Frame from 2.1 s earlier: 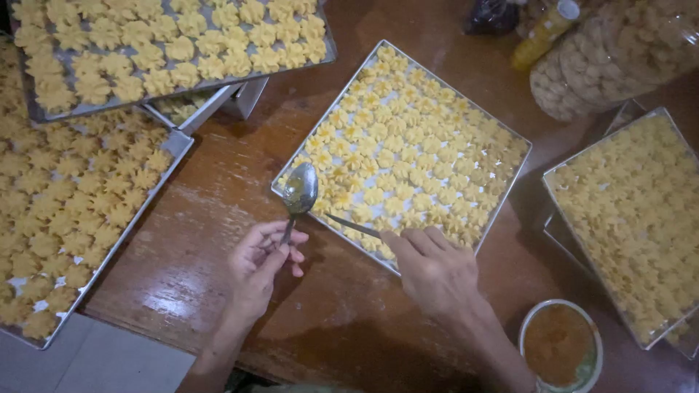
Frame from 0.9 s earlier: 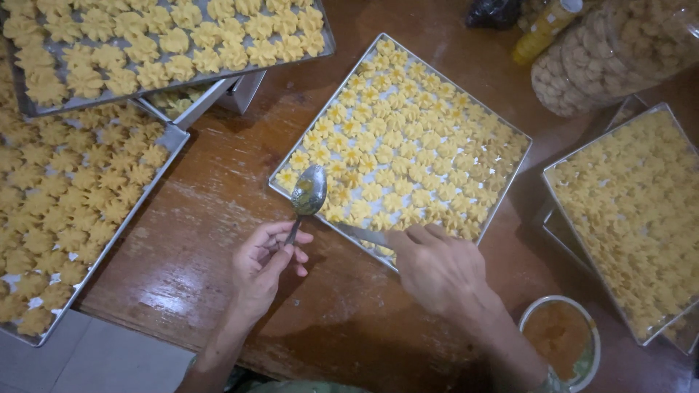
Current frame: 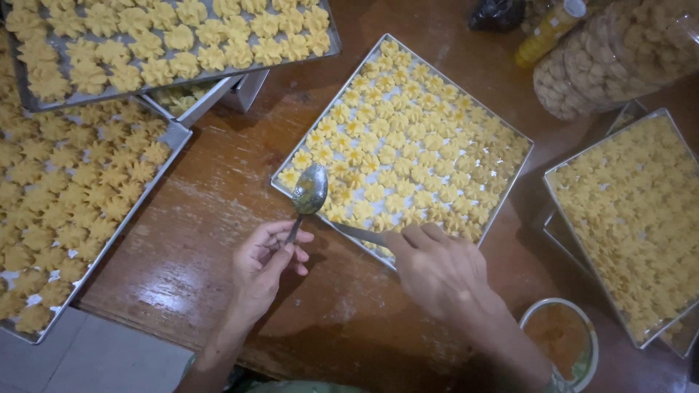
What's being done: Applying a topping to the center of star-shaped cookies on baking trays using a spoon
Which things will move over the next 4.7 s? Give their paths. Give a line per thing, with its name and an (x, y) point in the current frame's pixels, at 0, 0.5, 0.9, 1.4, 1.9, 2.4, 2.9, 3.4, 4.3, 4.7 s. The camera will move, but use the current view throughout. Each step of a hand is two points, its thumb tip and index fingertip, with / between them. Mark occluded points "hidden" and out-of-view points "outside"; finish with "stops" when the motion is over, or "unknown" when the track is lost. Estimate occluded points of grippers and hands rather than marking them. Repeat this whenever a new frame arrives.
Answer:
metal spoon: (306, 202) (306, 202) (307, 202) (318, 207) (338, 217) stops
table knife: (371, 237) (375, 231) (378, 233) (399, 224) (404, 229) (407, 229) (407, 229) (409, 226) (411, 219) (405, 223)
left hand: (290, 245)/(297, 223) (290, 244)/(296, 223) (291, 244)/(296, 222) (304, 246)/(309, 229) (319, 251)/(326, 235) stops
right hand: (402, 253)/(391, 247) (404, 250)/(394, 240) (409, 251)/(401, 247) (445, 236)/(424, 230) (443, 238)/(427, 237) (437, 238)/(432, 234) (448, 239)/(430, 236) (443, 239)/(433, 236) (444, 231)/(435, 231) (443, 240)/(430, 237)

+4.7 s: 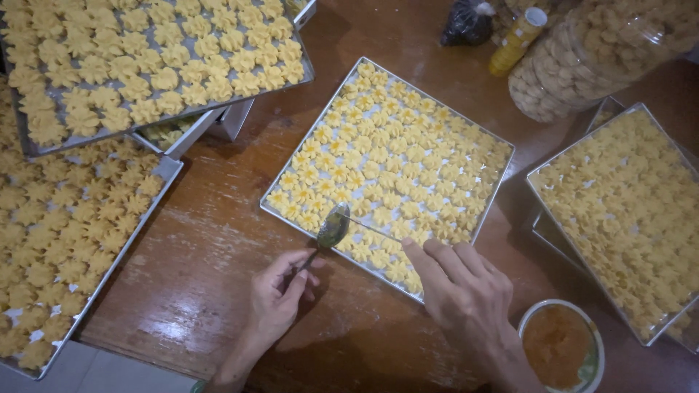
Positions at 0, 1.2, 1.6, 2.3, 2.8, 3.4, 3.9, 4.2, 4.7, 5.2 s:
metal spoon: (328, 236) (312, 230) stops
table knife: (382, 234) (391, 241) (385, 237) (383, 233) (382, 232) (392, 235) (395, 236) (393, 234) (394, 242) (403, 235)
right hand: (419, 247)/(407, 245) (427, 257)/(413, 248) (424, 247)/(408, 243) (411, 248)/(414, 243) (413, 247)/(410, 241) (420, 238)/(417, 243) (428, 236)/(427, 246) (428, 237)/(422, 243) (433, 245)/(419, 248) (438, 241)/(429, 236)

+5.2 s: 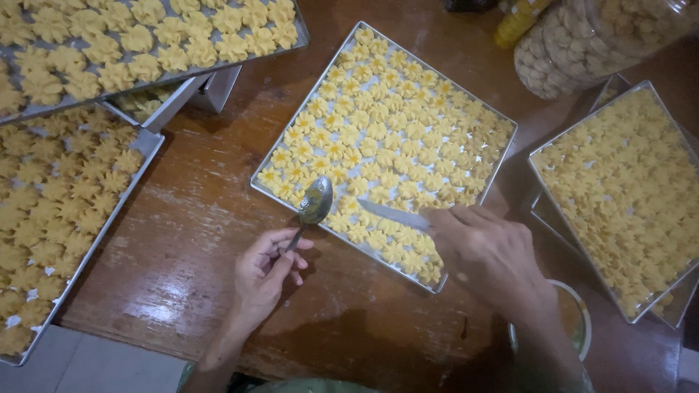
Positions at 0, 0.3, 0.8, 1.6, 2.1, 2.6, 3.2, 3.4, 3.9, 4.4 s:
metal spoon: (311, 212) (313, 212) (317, 212) (320, 217) (318, 216) (321, 217) (323, 219) (325, 222) (310, 212) (313, 212)
table knife: (404, 217) (403, 213) (375, 227) (382, 218) (381, 218) (382, 217) (386, 213) (389, 212) (387, 238) (378, 242)
right hand: (440, 224)/(431, 219) (443, 224)/(431, 214) (418, 234)/(403, 234) (418, 230)/(407, 227) (420, 227)/(406, 227) (419, 228)/(407, 225) (424, 228)/(409, 223) (431, 225)/(411, 220) (433, 252)/(411, 240) (418, 261)/(399, 240)

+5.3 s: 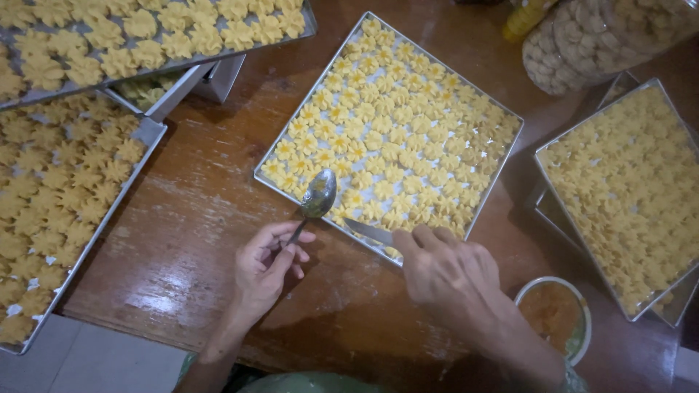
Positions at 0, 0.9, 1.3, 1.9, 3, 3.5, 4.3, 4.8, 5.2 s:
metal spoon: (315, 204) (332, 211) (336, 211) (334, 212) stops
table knife: (379, 235) (397, 229) (398, 222) (399, 218) (397, 220) (400, 214) (418, 232) (398, 243) (399, 244)
left hand: (296, 245)/(301, 225) (311, 248)/(318, 232) stops
right hand: (408, 248)/(407, 253) (446, 242)/(425, 237) (441, 241)/(426, 230) (444, 233)/(424, 226) (438, 230)/(422, 230) (442, 234)/(426, 225) (466, 252)/(442, 245) (439, 270)/(422, 248) (444, 260)/(429, 253)

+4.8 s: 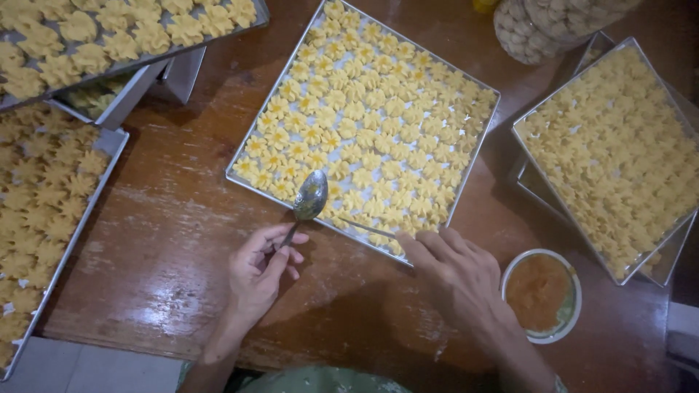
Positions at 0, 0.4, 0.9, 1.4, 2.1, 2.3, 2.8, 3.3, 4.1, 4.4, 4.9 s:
metal spoon: (306, 205) (307, 206) (306, 206) (305, 205) (314, 206) (316, 208) (316, 210) (324, 219) (310, 208) stops
table knife: (378, 231) (379, 232) (386, 235) (394, 228) (370, 218) (370, 216) (382, 211) (398, 213) (391, 218) (392, 218) (397, 219)
left hand: (288, 246)/(292, 227) (288, 246)/(292, 228) (287, 247)/(292, 228) (288, 247)/(294, 228) (290, 246)/(300, 226) (292, 245)/(301, 226) (292, 247)/(301, 228) (297, 253)/(305, 234) (290, 246)/(295, 228) stops
right hand: (422, 254)/(402, 234) (425, 244)/(410, 238) (425, 238)/(427, 263) (445, 248)/(436, 249) (423, 227)/(400, 222) (415, 225)/(397, 223) (431, 225)/(411, 218) (446, 230)/(425, 225) (434, 236)/(414, 223) (425, 226)/(417, 227) (438, 227)/(428, 231)

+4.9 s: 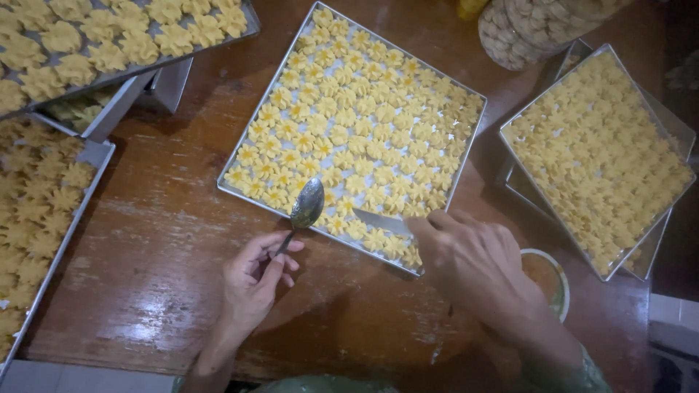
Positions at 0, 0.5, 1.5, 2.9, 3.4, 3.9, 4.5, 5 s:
metal spoon: (303, 215) (294, 211) (291, 206) (266, 171) (261, 116) (275, 141) (342, 202) (351, 201)
table knife: (392, 224) (401, 225) (393, 231) (457, 167) (442, 201) (551, 266) (561, 306) (579, 309)
square baking tray of star cookies: (354, 135) (354, 135) (354, 135) (343, 147) (354, 137) (361, 134) stops
left hand: (282, 254)/(287, 236) (282, 252)/(286, 234) (278, 246)/(280, 229) (255, 211)/(259, 194) (246, 166)/(251, 140) (264, 190)/(261, 165) (326, 241)/(330, 222) (333, 239)/(338, 219)
right hand: (432, 231)/(423, 235) (422, 249)/(420, 220) (409, 258)/(406, 251) (466, 194)/(466, 189) (458, 235)/(455, 207) (562, 304)/(561, 278) (583, 372)/(571, 320) (603, 367)/(588, 324)

